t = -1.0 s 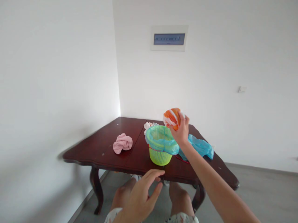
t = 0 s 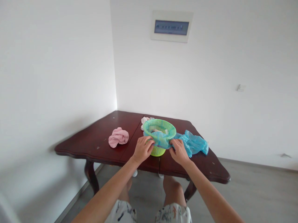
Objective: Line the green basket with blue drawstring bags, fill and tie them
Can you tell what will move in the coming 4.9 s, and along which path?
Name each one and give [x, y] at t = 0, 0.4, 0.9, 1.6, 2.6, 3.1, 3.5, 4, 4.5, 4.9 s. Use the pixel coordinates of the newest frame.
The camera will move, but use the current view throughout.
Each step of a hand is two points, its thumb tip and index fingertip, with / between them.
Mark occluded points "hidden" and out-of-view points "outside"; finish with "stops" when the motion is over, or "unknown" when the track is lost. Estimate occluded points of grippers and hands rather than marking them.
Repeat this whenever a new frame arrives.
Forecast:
blue drawstring bag: [160, 136] [163, 132] [164, 130] [166, 131] [168, 151] [173, 150] [175, 137] [179, 135] [177, 147] [181, 157]
left hand: [152, 144]/[154, 143] [153, 131]/[149, 135] [155, 127]/[151, 129] [154, 123]/[148, 121] [143, 156]/[140, 147] [142, 133]/[142, 139] [174, 115]/[169, 100] [179, 127]/[172, 105] [178, 131]/[180, 111] [183, 135]/[180, 143]
right hand: [172, 147]/[170, 146] [175, 136]/[177, 140] [177, 131]/[178, 136] [182, 125]/[183, 128] [188, 162]/[189, 161] [201, 159]/[196, 162] [194, 120]/[188, 121] [190, 116]/[193, 99] [177, 125]/[172, 114] [171, 138]/[169, 141]

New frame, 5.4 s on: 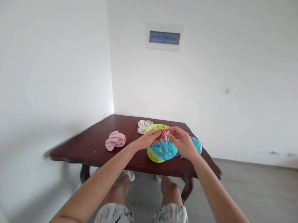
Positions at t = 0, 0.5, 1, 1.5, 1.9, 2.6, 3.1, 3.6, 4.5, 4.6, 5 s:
blue drawstring bag: [164, 149] [162, 147] [162, 147] [164, 147] [163, 144] [162, 144] [161, 146] [160, 141] [163, 145] [164, 144] [161, 140]
right hand: [168, 133]/[167, 130] [165, 144]/[162, 142] [167, 144]/[164, 141] [167, 139]/[167, 143] [170, 142]/[167, 144] [164, 145]/[166, 136] [164, 143]/[161, 148] [160, 147]/[160, 154] [171, 146]/[171, 153] [170, 151]/[170, 159] [164, 156]/[166, 149]

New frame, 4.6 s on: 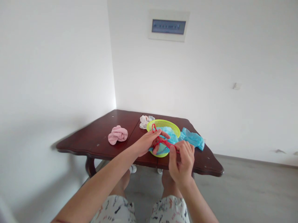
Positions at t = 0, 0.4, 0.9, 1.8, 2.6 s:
blue drawstring bag: [165, 139] [163, 135] [161, 133] [167, 138] [163, 131]
left hand: [163, 129]/[166, 139] [167, 142]/[168, 144] [170, 159]/[183, 143] [147, 146]/[152, 158] [148, 148]/[149, 141]
right hand: [172, 147]/[171, 154] [166, 152]/[167, 145] [167, 143]/[166, 137] [183, 131]/[182, 137] [168, 129]/[170, 126]

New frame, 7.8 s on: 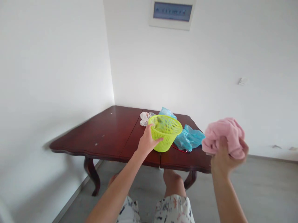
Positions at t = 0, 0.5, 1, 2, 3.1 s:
blue drawstring bag: [189, 138] [189, 138] [189, 138] [193, 163] outside
pink cloth: hidden [154, 197] [122, 134] [119, 137] [119, 137]

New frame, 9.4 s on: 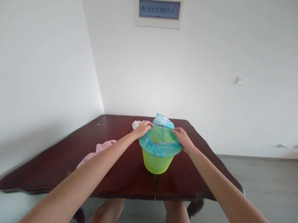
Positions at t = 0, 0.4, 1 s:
blue drawstring bag: [160, 142] [160, 142] [162, 149]
right hand: [173, 131]/[173, 130] [175, 132]/[173, 135] [181, 160]/[177, 154]

